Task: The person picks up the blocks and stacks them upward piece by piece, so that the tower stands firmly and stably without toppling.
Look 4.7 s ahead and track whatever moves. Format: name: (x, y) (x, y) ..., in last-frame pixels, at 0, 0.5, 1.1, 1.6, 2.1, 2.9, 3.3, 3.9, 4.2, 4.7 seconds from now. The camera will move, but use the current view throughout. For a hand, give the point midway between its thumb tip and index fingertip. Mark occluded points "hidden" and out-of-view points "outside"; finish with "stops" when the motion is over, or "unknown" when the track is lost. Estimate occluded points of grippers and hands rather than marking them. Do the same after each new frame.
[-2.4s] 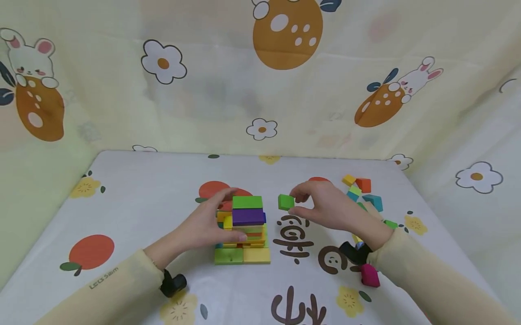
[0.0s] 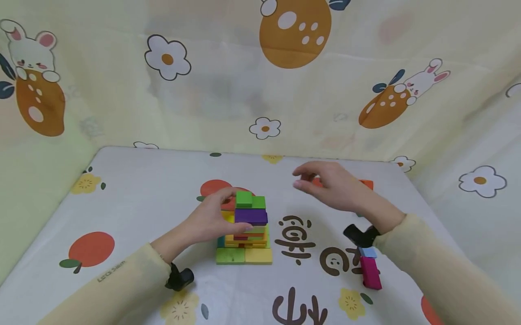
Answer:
dark green square block: hidden (359, 209) (355, 212) (348, 215) (285, 193) (260, 199) stops
right hand: (301, 183) (365, 208) (361, 218) (355, 216) (300, 198) (276, 202) (275, 201) (275, 200) (307, 195) (395, 225)

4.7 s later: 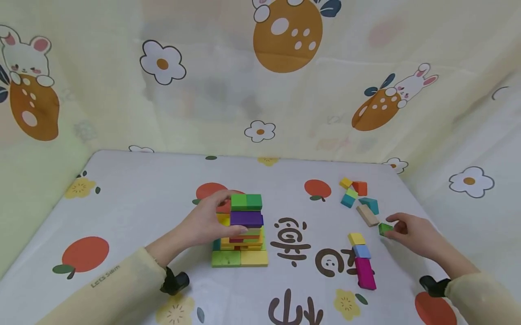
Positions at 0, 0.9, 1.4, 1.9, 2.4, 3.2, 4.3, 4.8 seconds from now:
green square block: (385, 229) (381, 239) (330, 212) (254, 216) (249, 217) (245, 216) (240, 215) (239, 215)
right hand: (388, 226) (387, 237) (340, 216) (270, 217) (264, 218) (263, 222) (259, 221) (326, 191)

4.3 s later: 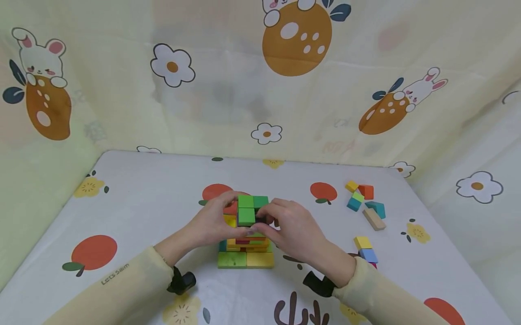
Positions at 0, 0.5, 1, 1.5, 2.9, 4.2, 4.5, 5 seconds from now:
teal square block: (354, 204) (354, 204) (353, 205) (341, 211) (322, 204) (265, 220) stops
right hand: (266, 223) (332, 194) (359, 205) (348, 211) (332, 207) (282, 225) stops

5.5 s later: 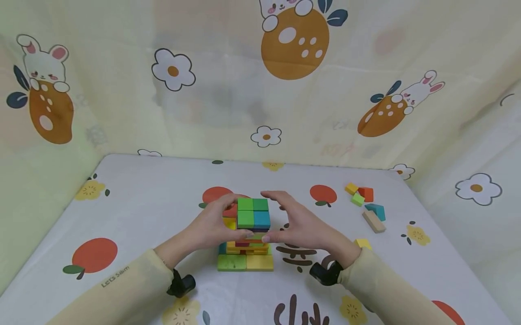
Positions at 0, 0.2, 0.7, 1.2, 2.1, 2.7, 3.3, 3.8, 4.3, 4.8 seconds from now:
lime square block: (358, 200) (358, 200) (358, 200) (358, 200) (357, 201) (342, 209) (312, 194) (252, 196) (245, 201) (246, 201)
right hand: (270, 212) (267, 212) (266, 213) (266, 212) (364, 193) (350, 210) (322, 197) (265, 199) (259, 202) (260, 203)

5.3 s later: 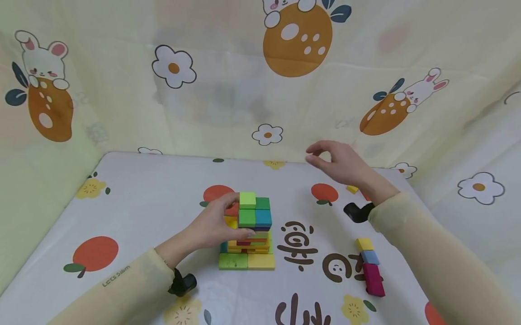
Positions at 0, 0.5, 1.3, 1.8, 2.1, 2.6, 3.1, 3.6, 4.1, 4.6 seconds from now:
pale yellow square block: (365, 244) (365, 244) (364, 244) (361, 236) (361, 236) (324, 205) (270, 196) (264, 200) stops
right hand: (313, 159) (357, 175) (372, 241) (369, 236) (369, 236) (336, 209) (286, 200) (279, 201) stops

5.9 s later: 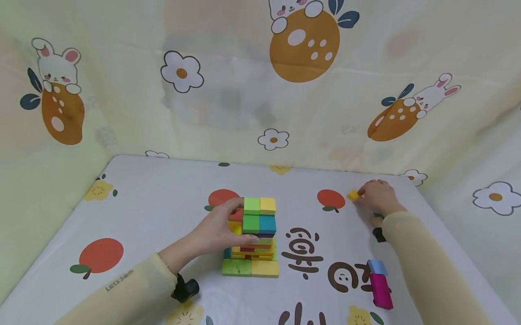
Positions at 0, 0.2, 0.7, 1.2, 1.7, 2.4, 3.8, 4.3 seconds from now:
golden yellow square block: (353, 195) (337, 205) (310, 243) (309, 248) (303, 221) (255, 220) stops
right hand: (363, 199) (346, 206) (319, 241) (321, 246) (316, 223) (271, 222) (272, 222) (279, 204)

